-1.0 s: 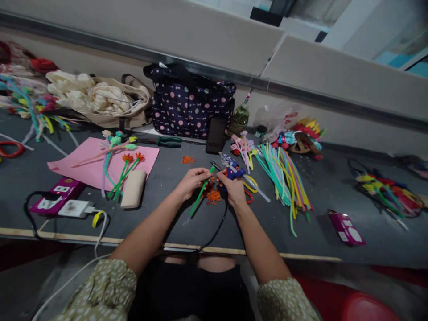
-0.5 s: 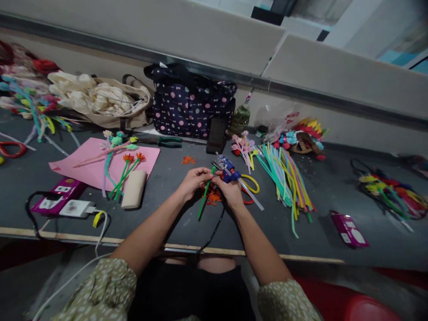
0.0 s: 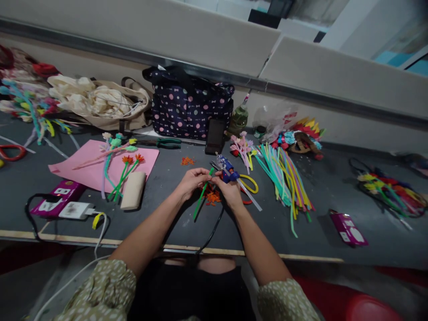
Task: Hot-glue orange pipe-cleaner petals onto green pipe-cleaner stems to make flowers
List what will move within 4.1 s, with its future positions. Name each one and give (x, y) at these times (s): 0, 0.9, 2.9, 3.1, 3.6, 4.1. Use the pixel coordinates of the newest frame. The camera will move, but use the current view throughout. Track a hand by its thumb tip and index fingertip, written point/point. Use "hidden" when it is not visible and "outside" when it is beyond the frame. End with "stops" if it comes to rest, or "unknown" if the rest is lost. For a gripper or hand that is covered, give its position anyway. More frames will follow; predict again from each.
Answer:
green pipe-cleaner stem: (203, 193) (198, 190) (188, 172) (186, 173) (186, 173) (198, 183)
blue hot glue gun: (227, 170) (236, 168) (218, 175) (210, 180) (216, 176) (228, 172)
left hand: (213, 177)/(210, 175) (212, 184)/(212, 182) (196, 161)/(193, 164) (193, 159)/(191, 162) (193, 159)/(191, 162) (209, 171)/(207, 173)
right hand: (212, 178)/(217, 175) (222, 175)/(223, 176) (211, 183)/(214, 181) (207, 190)/(209, 184) (211, 184)/(214, 181) (215, 178)/(219, 178)

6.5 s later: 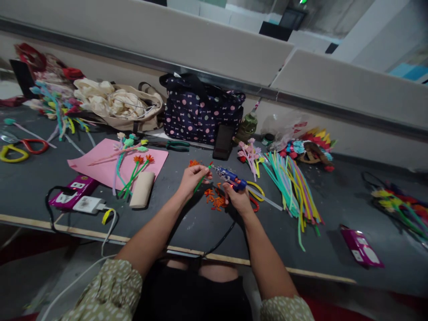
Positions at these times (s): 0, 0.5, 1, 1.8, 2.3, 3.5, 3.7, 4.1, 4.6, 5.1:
green pipe-cleaner stem: (201, 181) (202, 181) (202, 185) (205, 190) (204, 193) (205, 194) (205, 194) (205, 194) (204, 186) (196, 177)
blue hot glue gun: (231, 179) (231, 179) (239, 175) (246, 174) (243, 174) (241, 174) (241, 174) (241, 176) (247, 174) (230, 179)
small orange pipe-cleaner petal: hidden hidden hidden hidden (224, 180) (224, 182) (224, 183) (224, 183) (220, 174) (207, 162)
left hand: (212, 169)/(209, 172) (212, 169)/(209, 172) (211, 169)/(209, 172) (219, 177)/(214, 180) (219, 182)/(216, 184) (218, 185)/(218, 187) (219, 186)/(218, 188) (220, 186)/(218, 188) (219, 179)/(216, 180) (208, 167)/(204, 170)
right hand: (222, 183)/(224, 192) (222, 182)/(223, 190) (225, 178)/(227, 180) (229, 178)/(232, 177) (228, 179)/(231, 179) (226, 180)/(229, 181) (226, 180)/(228, 182) (226, 180)/(228, 182) (232, 176)/(234, 177) (220, 185)/(222, 185)

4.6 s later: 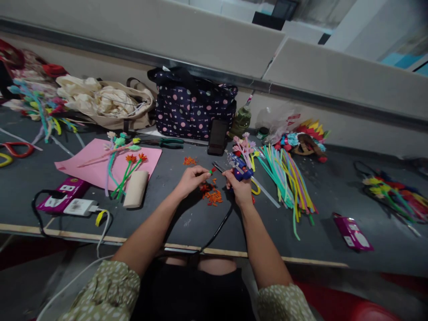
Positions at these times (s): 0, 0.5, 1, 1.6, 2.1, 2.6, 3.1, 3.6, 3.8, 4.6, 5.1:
green pipe-cleaner stem: (199, 183) (190, 174) (189, 172) (193, 174) (194, 174) (194, 174) (190, 171) (182, 167) (180, 167) (201, 183) (201, 186)
blue hot glue gun: (241, 169) (224, 174) (226, 173) (224, 173) (224, 174) (224, 174) (225, 172) (206, 183) (203, 185) (235, 171) (235, 170)
small orange pipe-cleaner petal: (214, 169) (201, 159) (200, 156) (205, 160) (205, 160) (205, 160) (199, 155) (185, 148) (183, 147) (214, 164) (217, 167)
left hand: (213, 175)/(210, 176) (202, 163)/(198, 167) (200, 162)/(198, 165) (203, 164)/(201, 168) (203, 164)/(201, 168) (202, 164)/(201, 168) (198, 160)/(197, 164) (185, 155)/(186, 159) (183, 154)/(184, 158) (213, 170)/(210, 173) (215, 173)/(212, 176)
right hand: (226, 171)/(229, 172) (215, 181)/(217, 181) (217, 177)/(214, 182) (216, 178)/(216, 187) (215, 178)/(217, 185) (216, 178)/(219, 187) (216, 177)/(220, 178) (205, 188)/(206, 186) (204, 190)/(204, 186) (220, 174)/(226, 172) (219, 174)/(224, 173)

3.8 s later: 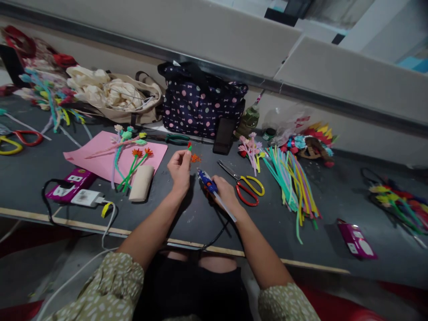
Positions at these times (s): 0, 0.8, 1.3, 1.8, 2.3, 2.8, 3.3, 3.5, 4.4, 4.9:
green pipe-cleaner stem: (187, 164) (207, 181) (206, 184) (207, 184) (207, 184) (207, 184) (208, 185) (208, 185) (203, 179) (196, 175)
blue hot glue gun: (207, 183) (241, 170) (242, 170) (247, 169) (242, 170) (240, 170) (240, 170) (240, 170) (248, 170) (231, 173)
small orange pipe-cleaner petal: (190, 144) (221, 162) (223, 166) (223, 173) (223, 174) (222, 175) (222, 175) (223, 175) (217, 163) (206, 155)
left hand: (190, 151)/(190, 155) (219, 169)/(216, 171) (221, 172)/(217, 174) (221, 175)/(217, 178) (221, 177)/(217, 179) (221, 176)/(217, 179) (221, 178)/(217, 180) (221, 178)/(218, 181) (217, 169)/(212, 172) (208, 159)/(204, 163)
right hand: (208, 188)/(209, 184) (226, 173)/(231, 171) (225, 173)/(229, 172) (229, 171)/(233, 170) (226, 172)/(229, 172) (227, 172)/(228, 174) (227, 173)/(229, 175) (226, 173)/(228, 174) (235, 168)/(236, 171) (219, 180)/(222, 179)

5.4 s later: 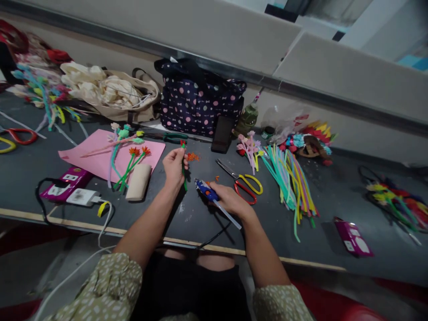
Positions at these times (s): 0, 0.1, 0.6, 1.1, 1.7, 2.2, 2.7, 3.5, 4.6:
green pipe-cleaner stem: (184, 167) (184, 166) (186, 167) (183, 167) (182, 166) (180, 165) (186, 163) (202, 173) (200, 165)
blue hot glue gun: (206, 191) (206, 191) (222, 174) (207, 191) (207, 189) (204, 187) (236, 169) (241, 168) (232, 171)
small orange pipe-cleaner petal: (183, 142) (183, 141) (186, 142) (180, 141) (179, 140) (174, 138) hidden hidden hidden
left hand: (185, 147)/(185, 151) (186, 147)/(185, 151) (189, 148)/(188, 152) (182, 145)/(182, 150) (181, 144)/(181, 150) (177, 143)/(177, 149) (191, 147)/(189, 151) (215, 163)/(211, 164) (209, 160)/(210, 162)
right hand: (211, 201)/(206, 193) (211, 200)/(206, 194) (217, 187)/(218, 183) (210, 199)/(206, 192) (210, 197)/(208, 192) (205, 196)/(206, 190) (224, 175)/(227, 175) (233, 167)/(228, 174) (225, 174)/(224, 185)

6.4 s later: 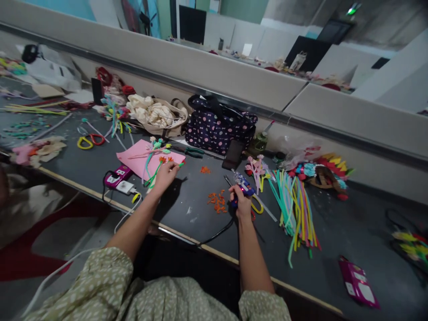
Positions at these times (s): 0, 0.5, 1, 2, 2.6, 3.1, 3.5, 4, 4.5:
green pipe-cleaner stem: (171, 170) (170, 179) (154, 170) (182, 167) (188, 180) (208, 179) (207, 186) (208, 189) (210, 188)
blue hot glue gun: (243, 186) (238, 192) (232, 186) (244, 188) (235, 189) (240, 194) (245, 190) (251, 186) (242, 187)
beige rectangular case: (159, 182) (159, 182) (161, 186) (165, 194) (170, 202) hidden hidden hidden hidden
left hand: (179, 167)/(179, 169) (177, 178)/(175, 180) (161, 170)/(163, 171) (191, 169)/(189, 170) (196, 180)/(194, 181) (223, 172)/(220, 173) (223, 178)/(221, 180) (224, 183)/(222, 185) (223, 178)/(220, 178)
right hand: (236, 185)/(232, 190) (231, 199)/(233, 198) (227, 193)/(228, 191) (231, 191)/(236, 191) (226, 196)/(229, 196) (228, 197)/(233, 198) unknown

